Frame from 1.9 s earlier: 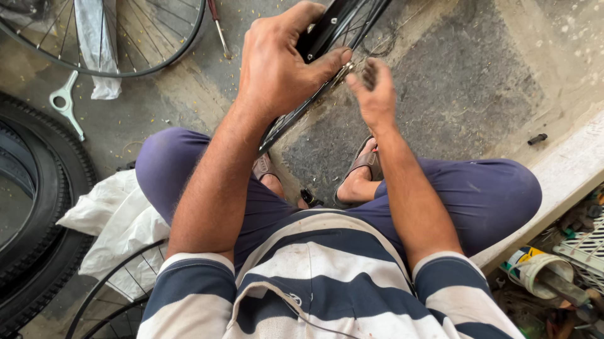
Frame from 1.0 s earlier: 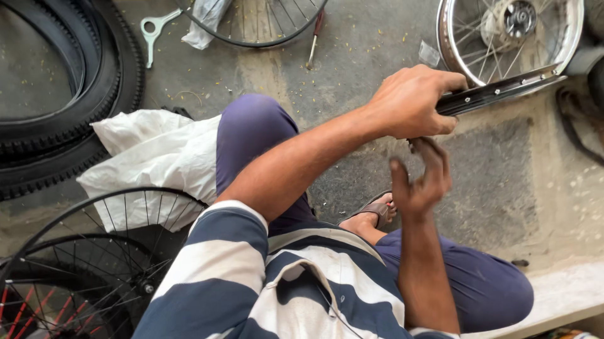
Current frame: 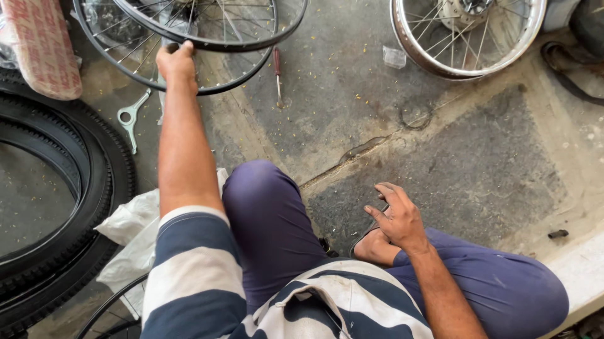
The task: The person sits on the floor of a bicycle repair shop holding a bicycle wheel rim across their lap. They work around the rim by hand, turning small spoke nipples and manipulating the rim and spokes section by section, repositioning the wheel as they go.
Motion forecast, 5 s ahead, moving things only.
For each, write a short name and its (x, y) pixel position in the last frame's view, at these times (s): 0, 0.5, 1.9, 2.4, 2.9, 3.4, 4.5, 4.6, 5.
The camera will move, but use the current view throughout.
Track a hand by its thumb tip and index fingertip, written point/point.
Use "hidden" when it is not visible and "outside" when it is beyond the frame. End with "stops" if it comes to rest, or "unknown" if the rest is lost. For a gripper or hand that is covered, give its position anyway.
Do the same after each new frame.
black spoked bicycle wheel with sprocket: (203, 8) outside stops
black spoked bicycle wheel with plain hub: (123, 318) (123, 318) outside (127, 327) outside (403, 128) (405, 165) (404, 165) (415, 168)
small round silver spoke wrench: hidden hidden (436, 191) (444, 203) (457, 195) (488, 171) hidden hidden hidden
left hand: (191, 10)/(173, 11) (302, 121)/(306, 98) (102, 319)/(73, 330) (60, 338)/outside outside outside (373, 217)/(373, 187) (374, 216)/(373, 187) (397, 205)/(391, 150)
right hand: (367, 208)/(378, 184) (368, 193)/(373, 180) (434, 204)/(447, 193) (444, 216)/(455, 196) (452, 207)/(467, 191) (503, 172)/(499, 171) (426, 141)/(418, 140) (420, 133)/(410, 140) (448, 130)/(438, 133)

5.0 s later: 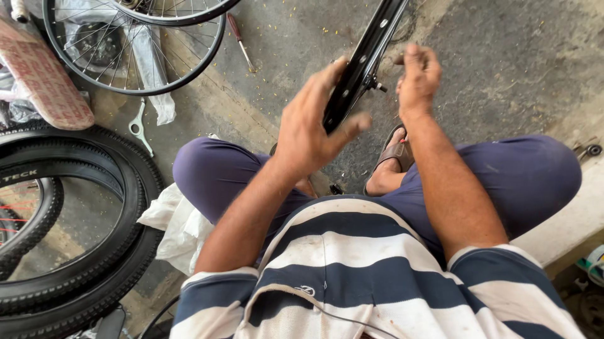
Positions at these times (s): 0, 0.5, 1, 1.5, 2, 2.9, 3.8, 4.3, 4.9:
black spoked bicycle wheel with plain hub: (357, 80) (347, 77) (341, 76) (352, 80) (358, 92) (372, 87) (384, 100) (391, 103) (397, 103)
small round silver spoke wrench: hidden hidden hidden (409, 67) (336, 86) (338, 99) hidden hidden hidden
left hand: (360, 126)/(331, 71) (333, 136)/(309, 98) (326, 126)/(303, 87) (337, 115)/(320, 59) (311, 117)/(301, 91) (325, 127)/(314, 101) (371, 145)/(325, 88) (383, 155)/(345, 94) (389, 159)/(355, 97)
right hand: (410, 25)/(404, 35) (415, 30)/(416, 34) (398, 41)/(400, 45) (399, 43)/(405, 42) (330, 101)/(341, 84) (332, 115)/(343, 101) (380, 123)/(382, 101) (390, 127)/(400, 109) (399, 129)/(405, 105)

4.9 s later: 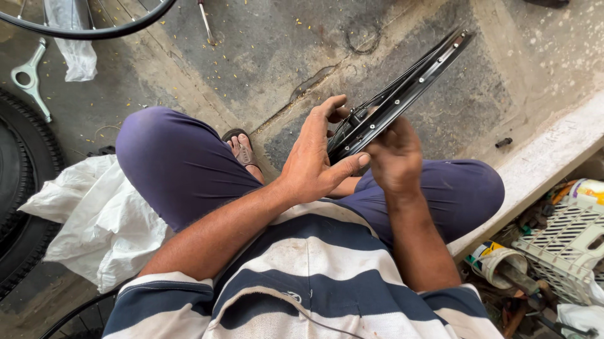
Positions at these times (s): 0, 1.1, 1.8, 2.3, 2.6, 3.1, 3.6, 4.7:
black spoked bicycle wheel with plain hub: (382, 111) (384, 114) (387, 110) (378, 104) (360, 93) (360, 91) (358, 101) (376, 107)
left hand: (367, 163)/(341, 97) (368, 166)/(346, 102) (375, 160)/(365, 95) (347, 173)/(363, 104) (340, 165)/(351, 97) (345, 162)/(345, 115) (327, 147)/(347, 136) (365, 140)/(368, 130)
right hand: (370, 135)/(379, 114) (369, 137)/(375, 117) (379, 130)/(378, 107) (363, 140)/(368, 126) (389, 125)/(392, 114) (385, 122)/(391, 110) (390, 105)/(390, 93) (419, 16)/(429, 18)

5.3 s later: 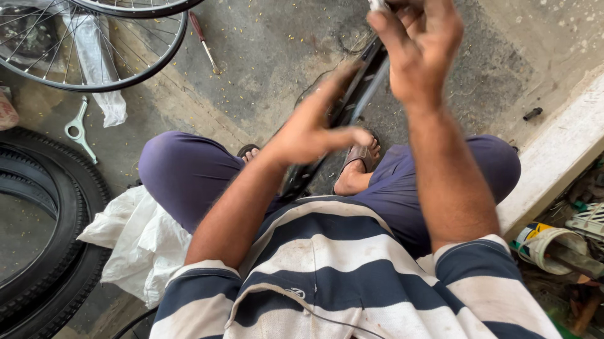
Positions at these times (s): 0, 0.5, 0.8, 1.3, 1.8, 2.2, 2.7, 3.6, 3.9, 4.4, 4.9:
black spoked bicycle wheel with plain hub: (349, 99) (338, 88) (337, 86) (338, 87) (341, 85) (339, 88) (334, 86) (339, 85) (346, 85) (351, 86) (352, 86)
small round silver spoke wrench: (377, 5) hidden hidden hidden hidden hidden (360, 90) hidden hidden hidden hidden
left hand: (353, 131)/(349, 74) (325, 159)/(311, 93) (328, 158)/(295, 89) (333, 157)/(295, 89) (335, 158)/(299, 90) (333, 157)/(299, 91) (339, 119)/(331, 43) (328, 158)/(295, 88) (333, 160)/(302, 90) (336, 162)/(308, 94) (338, 162)/(311, 93)
right hand: (375, 15)/outside (340, 113)/(340, 104) (350, 101)/(340, 97) (337, 118)/(343, 100) (333, 116)/(334, 96) (345, 123)/(349, 105) (355, 107)/(362, 91) (341, 114)/(347, 91) (340, 117)/(345, 94) (345, 115)/(354, 97) (347, 117)/(350, 92)

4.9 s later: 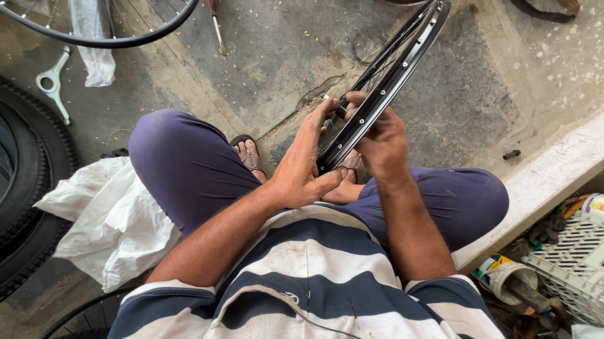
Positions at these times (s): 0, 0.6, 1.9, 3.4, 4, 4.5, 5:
black spoked bicycle wheel with plain hub: (370, 99) (357, 97) (361, 105) (367, 101) (379, 100) (369, 99) (365, 104)
left hand: (340, 171)/(328, 98) (369, 121)/(371, 39) (330, 180)/(322, 106) (333, 179)/(326, 107) (353, 168)/(351, 90) (330, 169)/(346, 103) (331, 174)/(324, 97)
right hand: (355, 128)/(363, 104) (388, 110)/(390, 95) (358, 130)/(366, 111) (365, 136)/(368, 110) (369, 144)/(372, 127) (369, 120)/(372, 111) (346, 124)/(357, 102)

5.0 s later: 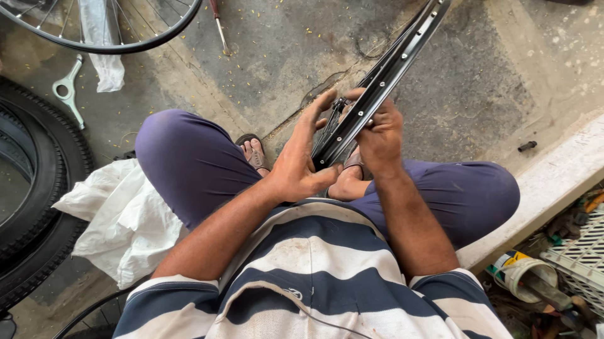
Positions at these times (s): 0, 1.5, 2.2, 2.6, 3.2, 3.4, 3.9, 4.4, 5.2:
left hand: (334, 170)/(324, 93) (336, 169)/(328, 97) (335, 170)/(327, 98) (359, 150)/(355, 70) (331, 167)/(332, 96) (332, 168)/(331, 97) (335, 170)/(331, 96) stops
right hand: (349, 119)/(359, 96) (367, 123)/(375, 106) (355, 128)/(363, 99) (376, 125)/(378, 106) (378, 107)/(366, 102) (362, 121)/(367, 109) (352, 118)/(358, 103) (363, 126)/(372, 107) (363, 126)/(370, 107)

